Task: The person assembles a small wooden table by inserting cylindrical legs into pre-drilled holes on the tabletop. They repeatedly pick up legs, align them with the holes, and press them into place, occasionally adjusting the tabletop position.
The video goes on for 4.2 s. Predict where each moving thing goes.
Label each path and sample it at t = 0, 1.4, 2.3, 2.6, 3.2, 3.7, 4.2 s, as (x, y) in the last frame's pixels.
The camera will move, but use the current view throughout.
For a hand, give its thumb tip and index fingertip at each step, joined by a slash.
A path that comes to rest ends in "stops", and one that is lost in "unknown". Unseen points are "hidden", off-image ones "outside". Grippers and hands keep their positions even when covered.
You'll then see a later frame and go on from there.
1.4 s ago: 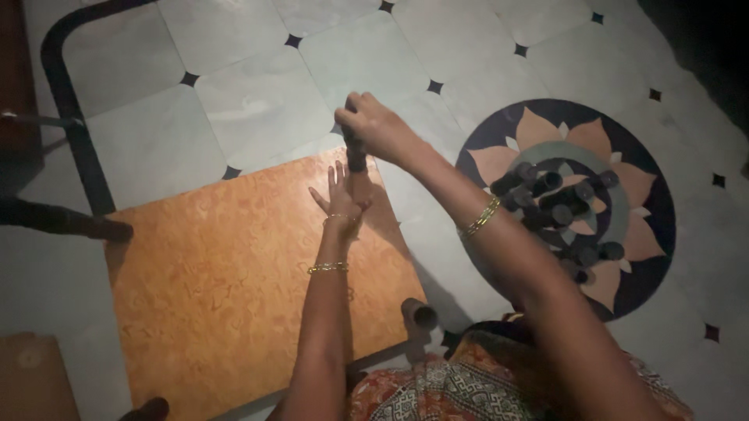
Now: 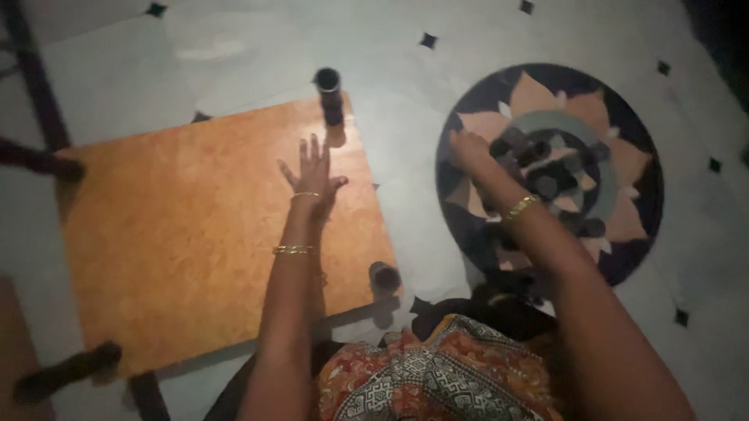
black tube leg segment with threaded end: (7, 152) (7, 152) outside outside outside outside outside
left hand: (347, 181)/(325, 141) (61, 208)/(55, 201) (84, 169)/(29, 149) (74, 189)/(27, 174) (61, 190)/(21, 174) (60, 192)/(26, 173) (54, 196)/(23, 180)
right hand: (455, 149)/(456, 139) (232, 337)/(200, 332) outside outside outside outside outside

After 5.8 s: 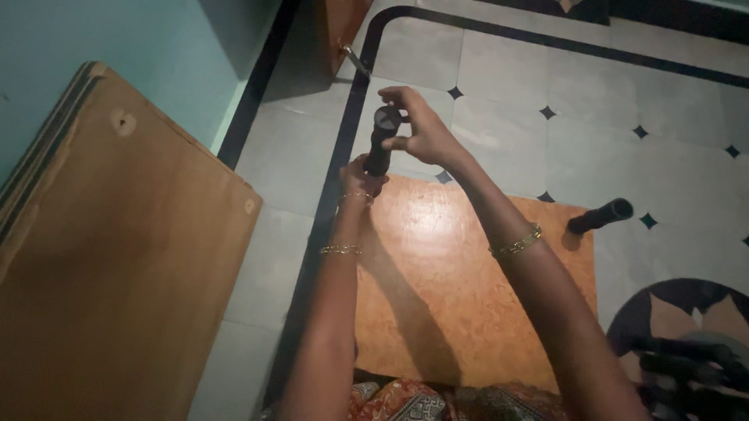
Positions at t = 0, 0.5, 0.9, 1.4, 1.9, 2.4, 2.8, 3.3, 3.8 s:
black tube leg segment with threaded end: (380, 146) (383, 149) (383, 144) (384, 143) (384, 146) (385, 147) (385, 144) (398, 101) (470, 149)
round black leg cap with bolt: (387, 118) (391, 124) (391, 116) (393, 116) hidden hidden hidden hidden (527, 137)
left hand: (387, 177)/(375, 157) (389, 177)/(378, 155) (388, 174)/(381, 157) (389, 174)/(378, 160) (390, 174)/(380, 158) (390, 174)/(378, 161) (390, 177)/(378, 165) (392, 176)/(383, 164) (392, 170)/(363, 145)
right hand: (382, 146)/(382, 94) (393, 145)/(379, 114) (385, 138)/(386, 106) (391, 140)/(379, 111) (380, 132)/(388, 103) (371, 132)/(391, 101) (383, 151)/(375, 118) (406, 93)/(393, 84) (530, 119)/(523, 120)

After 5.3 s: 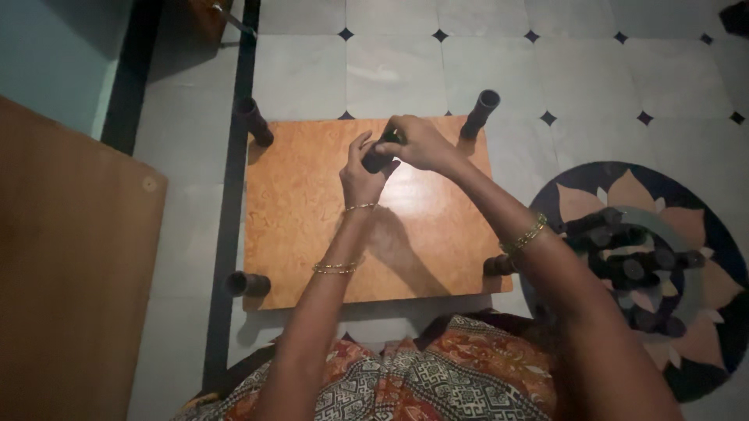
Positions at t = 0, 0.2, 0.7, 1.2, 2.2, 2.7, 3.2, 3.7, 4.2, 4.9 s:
black tube leg segment with threaded end: (376, 159) (372, 157) (381, 158) (421, 151) (453, 142) (465, 137) (544, 166) (549, 178) (552, 171) hidden
round black leg cap with bolt: (392, 138) (387, 140) (401, 139) (564, 138) hidden hidden hidden hidden hidden hidden
left hand: (399, 162)/(369, 132) (390, 165)/(362, 132) (398, 166)/(374, 127) (439, 164)/(429, 136) (468, 156)/(457, 128) (441, 147)/(430, 138) (433, 160)/(422, 152) (430, 156)/(421, 148) (422, 157)/(412, 150) (281, 163)/(268, 142)
right hand: (380, 149)/(390, 137) (392, 159)/(379, 133) (397, 154)/(392, 132) (567, 140)/(574, 124) (551, 172)/(552, 164) (501, 126)/(498, 120) (549, 162)/(553, 148) (548, 171)/(558, 156) (550, 163)/(561, 149) (383, 157)/(386, 133)

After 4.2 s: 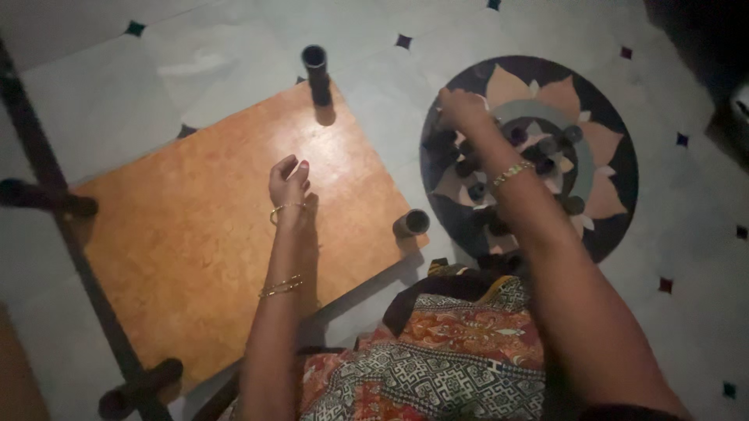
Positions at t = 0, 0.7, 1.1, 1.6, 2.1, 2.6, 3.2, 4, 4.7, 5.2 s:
black cylindrical leg with bolt: (47, 199) (47, 199) (47, 199) (51, 212) (47, 218) (53, 219) stops
left hand: (306, 167)/(294, 161) (140, 245)/(110, 227) (134, 287)/(98, 251) (135, 295)/(113, 256) (137, 296)/(118, 268) (138, 294)/(89, 229) (139, 294)/(90, 230) (135, 293)/(98, 236) (138, 294)/(97, 240) (142, 289)/(99, 229)
right hand: (438, 120)/(444, 100) (256, 197)/(248, 167) (113, 232)/(111, 204) (31, 218)/(25, 182) (43, 216)/(5, 205) (44, 229)/(12, 198) (31, 225)/(6, 191) (57, 235)/(12, 198) (46, 225)/(13, 193) (54, 227)/(15, 208)

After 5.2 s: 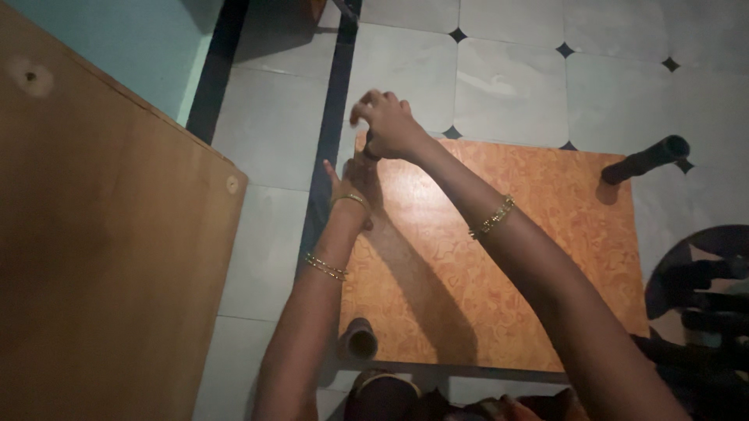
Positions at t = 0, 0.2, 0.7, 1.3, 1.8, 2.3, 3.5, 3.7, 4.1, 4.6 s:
black cylindrical leg with bolt: (372, 144) (373, 143) (369, 144) (389, 157) (402, 191) (481, 172) (729, 186) (746, 191) (707, 197) (682, 217)
left hand: (366, 230)/(367, 168) (362, 230)/(357, 198) (363, 229)/(364, 166) (363, 232)/(358, 194) (365, 229)/(368, 163) (364, 218)/(363, 176) (566, 218)/(570, 186) (546, 249)/(534, 202) (547, 252)/(531, 202) (544, 253)/(525, 203)
right hand: (368, 151)/(360, 124) (368, 141)/(367, 115) (364, 156)/(357, 129) (375, 143)/(378, 120) (383, 191)/(391, 156) (471, 182)/(462, 150) (690, 193)/(708, 155) (708, 190)/(736, 157) (690, 194)/(725, 172) (680, 213)/(697, 194)

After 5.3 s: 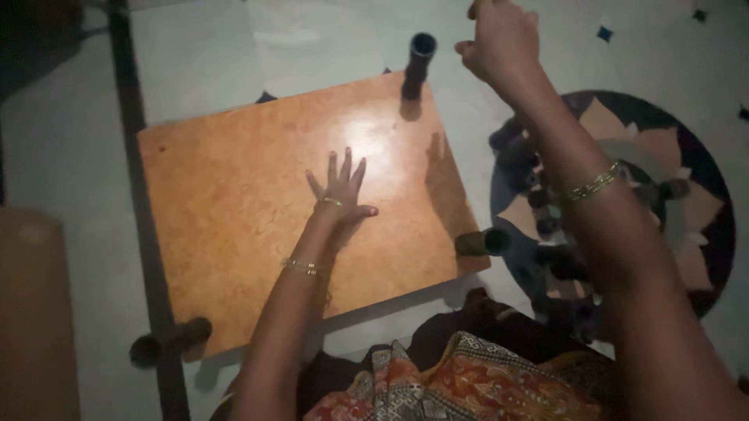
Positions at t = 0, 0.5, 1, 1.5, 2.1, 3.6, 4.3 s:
black cylindrical leg: (417, 67) (404, 80) (406, 79) (406, 81) (408, 79) (406, 78) (410, 73)
left hand: (377, 216)/(363, 159) (335, 218)/(328, 149) (336, 219)/(327, 151) (336, 218)/(328, 150) (339, 218)/(329, 149) stops
right hand: (460, 50)/(479, 19) (396, 71)/(418, 49) (400, 79)/(415, 48) (401, 75)/(405, 61) (406, 78)/(412, 50) (405, 75)/(406, 50) (407, 81)/(407, 48)

